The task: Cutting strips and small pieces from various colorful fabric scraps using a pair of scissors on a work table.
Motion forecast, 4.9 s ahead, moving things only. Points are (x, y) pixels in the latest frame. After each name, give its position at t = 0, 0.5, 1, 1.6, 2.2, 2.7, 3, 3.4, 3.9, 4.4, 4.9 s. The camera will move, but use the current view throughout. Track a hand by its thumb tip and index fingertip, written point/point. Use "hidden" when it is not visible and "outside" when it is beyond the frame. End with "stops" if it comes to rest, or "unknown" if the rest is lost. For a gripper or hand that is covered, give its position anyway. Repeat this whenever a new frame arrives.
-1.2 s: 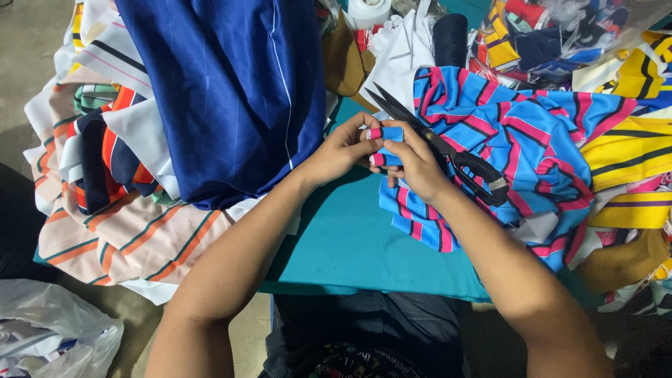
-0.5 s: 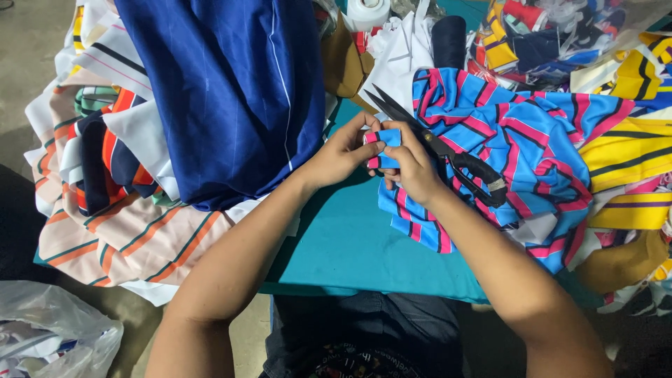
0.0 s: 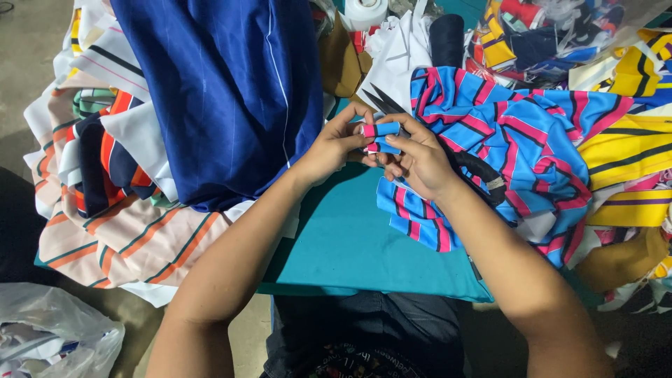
left hand: (373, 137)/(378, 124) (375, 135)/(372, 124) (377, 139)/(373, 123) (377, 132)/(379, 119) (374, 127)/(381, 119) (379, 140)/(382, 135) (383, 143)/(386, 140) (385, 147)/(388, 143) (389, 145)/(394, 140) (395, 138)/(396, 140) (401, 158)/(400, 151)
right hand: (387, 137)/(379, 122) (388, 142)/(377, 129) (380, 141)/(380, 123) (384, 138)/(383, 122) (388, 137)/(389, 120) (630, 22)/(595, 36) unknown

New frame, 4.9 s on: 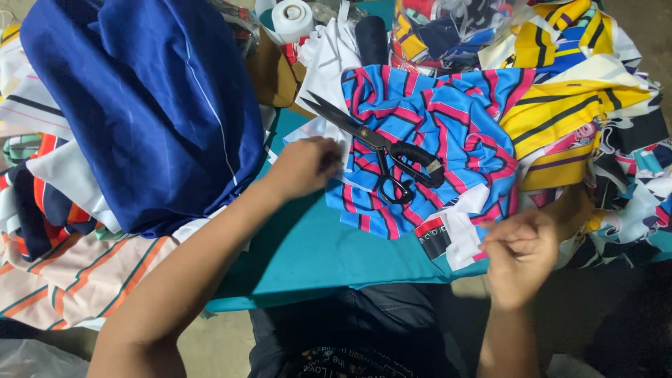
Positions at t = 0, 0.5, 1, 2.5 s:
black and red fabric scrap with white lettering: (433, 236) hidden hidden (394, 155)
left hand: (339, 166)/(338, 160) (457, 263)/(445, 254) (456, 287)/(506, 239) (361, 128)/(371, 129)
right hand: (485, 233)/(503, 224) (480, 245)/(484, 202) (436, 230)/(445, 189) (488, 224)/(489, 214)

